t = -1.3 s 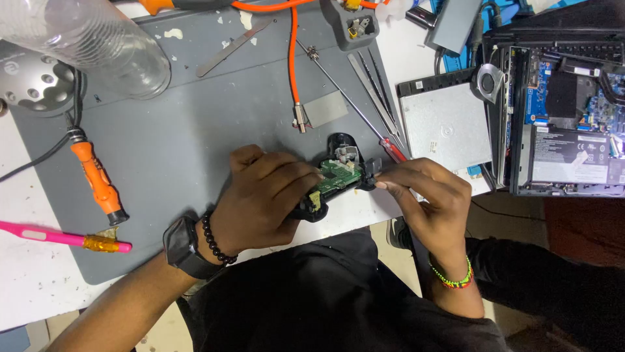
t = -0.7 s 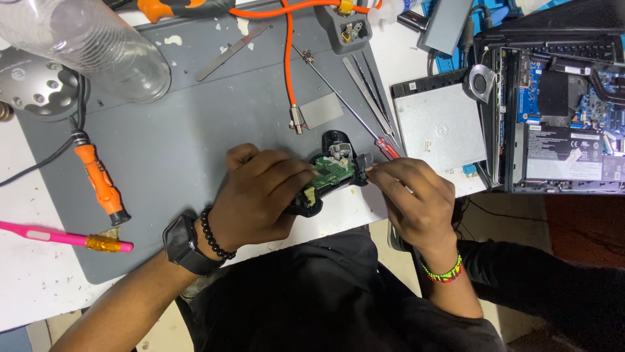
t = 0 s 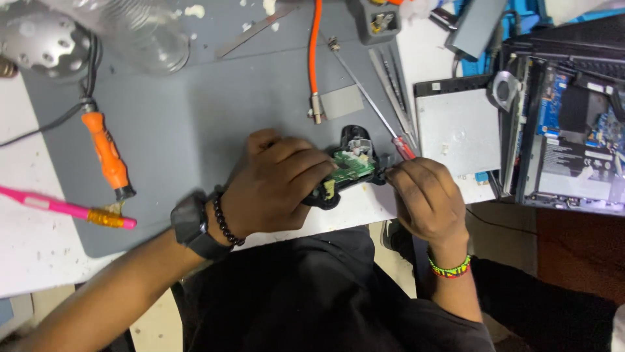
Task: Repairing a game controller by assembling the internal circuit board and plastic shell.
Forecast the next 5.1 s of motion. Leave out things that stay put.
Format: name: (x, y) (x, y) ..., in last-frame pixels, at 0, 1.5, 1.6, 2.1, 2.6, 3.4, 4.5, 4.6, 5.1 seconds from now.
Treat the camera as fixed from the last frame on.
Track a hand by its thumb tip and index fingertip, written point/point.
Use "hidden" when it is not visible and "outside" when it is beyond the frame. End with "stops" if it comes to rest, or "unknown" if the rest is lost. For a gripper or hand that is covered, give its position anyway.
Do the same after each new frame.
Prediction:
open black game controller with green circuit board: (335, 169) (329, 170) (328, 170) (330, 169) (328, 168) (329, 170) (325, 171) stops
left hand: (311, 179)/(336, 167) (302, 192)/(322, 169) (303, 183)/(323, 168) (298, 189)/(322, 168) (301, 184)/(323, 166) (309, 182)/(327, 168) (313, 186)/(322, 165) stops

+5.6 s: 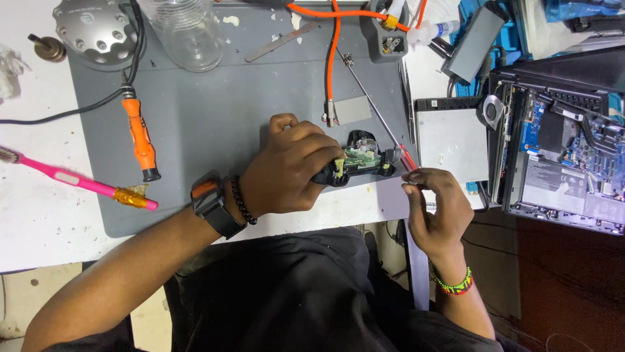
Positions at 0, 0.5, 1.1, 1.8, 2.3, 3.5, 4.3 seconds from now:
small black plastic controller button: (407, 180) (403, 176) (396, 169) (391, 169) (393, 163) (394, 160) (413, 170)
right hand: (405, 182)/(412, 177) (405, 178)/(407, 174) (398, 169)/(402, 167) (392, 168)/(396, 169) (395, 162)/(397, 162) (394, 160)/(401, 160) (418, 167)/(409, 170)

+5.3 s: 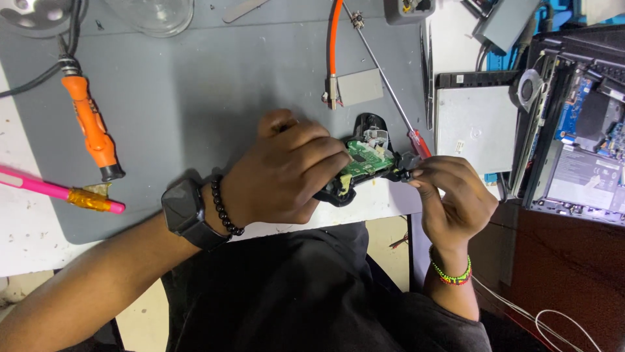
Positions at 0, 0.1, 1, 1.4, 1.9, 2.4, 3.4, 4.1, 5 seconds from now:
left hand: (307, 174)/(340, 160) (308, 170)/(338, 162) (338, 166)/(342, 162) (346, 165)/(344, 158) (344, 156)/(340, 158) (340, 154)/(333, 162) (346, 163)/(338, 162) (344, 165)/(338, 163) (335, 170)/(337, 165)
right hand: (410, 174)/(420, 179) (412, 172)/(417, 176) (396, 186)/(407, 172) (403, 173)/(414, 175) (405, 171)/(414, 170) (414, 172)/(414, 176) (408, 174)/(408, 178) (399, 178)/(407, 171) (400, 186)/(419, 166)

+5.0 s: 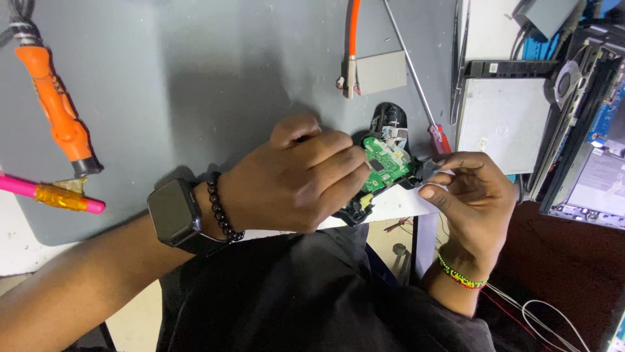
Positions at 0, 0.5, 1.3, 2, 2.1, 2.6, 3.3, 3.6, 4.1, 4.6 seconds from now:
small black plastic controller button: (418, 183) (430, 185) (444, 188) (440, 185) (442, 186) (434, 175) (439, 171) (443, 178) (461, 201) (460, 207)
left hand: (356, 177)/(356, 169) (331, 176)/(363, 167) (332, 176)/(367, 160) (336, 175)/(366, 158) (341, 174)/(366, 160) (328, 173)/(359, 162) (314, 176)/(357, 160) (312, 179)/(358, 159) (328, 173)/(359, 160) (337, 170)/(364, 158)
right hand: (420, 190)/(443, 168) (431, 190)/(442, 186) (454, 186)/(449, 179) (452, 190)/(448, 185) (451, 192)/(451, 189) (432, 177)/(442, 174) (447, 176)/(440, 162) (451, 183)/(446, 166) (472, 202)/(449, 193) (476, 206)/(466, 203)

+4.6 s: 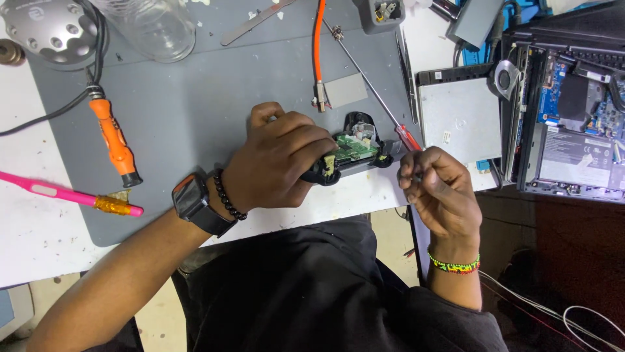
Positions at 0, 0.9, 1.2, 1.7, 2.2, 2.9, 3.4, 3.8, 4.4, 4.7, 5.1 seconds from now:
small black plastic controller button: (418, 179) (416, 173) (412, 172) (392, 166) (394, 158) (392, 161) (382, 164) stops
left hand: (312, 158)/(329, 146) (305, 167)/(335, 146) (307, 169)/(332, 147) (309, 162)/(327, 148) (299, 163)/(323, 145) (301, 145)/(319, 149) (300, 151)/(316, 151) (300, 149)/(314, 151) (306, 153)/(326, 148) (298, 163)/(327, 147) (300, 168)/(327, 148)
right hand: (427, 174)/(424, 176) (415, 179)/(421, 170) (410, 178)/(414, 168) (391, 168)/(399, 163) (394, 163)/(400, 154) (388, 164)/(399, 157) (383, 161)/(389, 164) (377, 168)/(386, 163) (388, 160)/(388, 160) (388, 159)/(389, 160) (382, 165)/(390, 164)

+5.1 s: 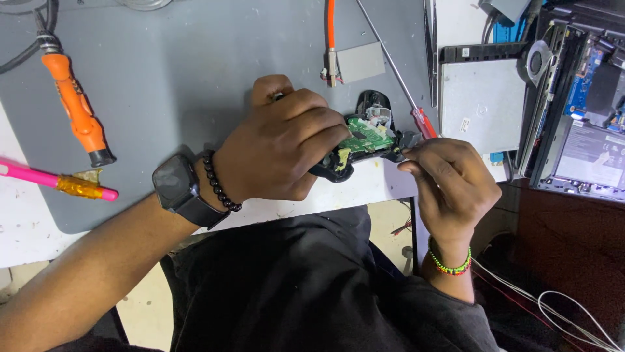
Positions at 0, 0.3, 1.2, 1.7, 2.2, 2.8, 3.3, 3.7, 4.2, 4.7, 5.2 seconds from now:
small black plastic controller button: (401, 157) (400, 156) (407, 157) (404, 158) (398, 151) (386, 139) (386, 146) (400, 154) (406, 160) (402, 156) (403, 153)
left hand: (305, 154)/(339, 133) (309, 154)/(342, 131) (311, 154)/(345, 133) (318, 147)/(346, 134) (332, 142)/(344, 137) (351, 137)/(338, 137) (340, 139)/(337, 137) (321, 141)/(344, 137) (318, 149)/(354, 140) (315, 145)/(346, 140) (306, 141)/(342, 136)
right hand: (403, 157)/(410, 155) (400, 156)/(409, 156) (408, 158)/(415, 135) (392, 174)/(411, 138) (386, 167)/(403, 139) (408, 138)/(407, 145) (409, 140)/(409, 153) (414, 144)/(408, 140) (420, 143)/(415, 135) (410, 144)/(411, 142) (411, 152)/(421, 117)

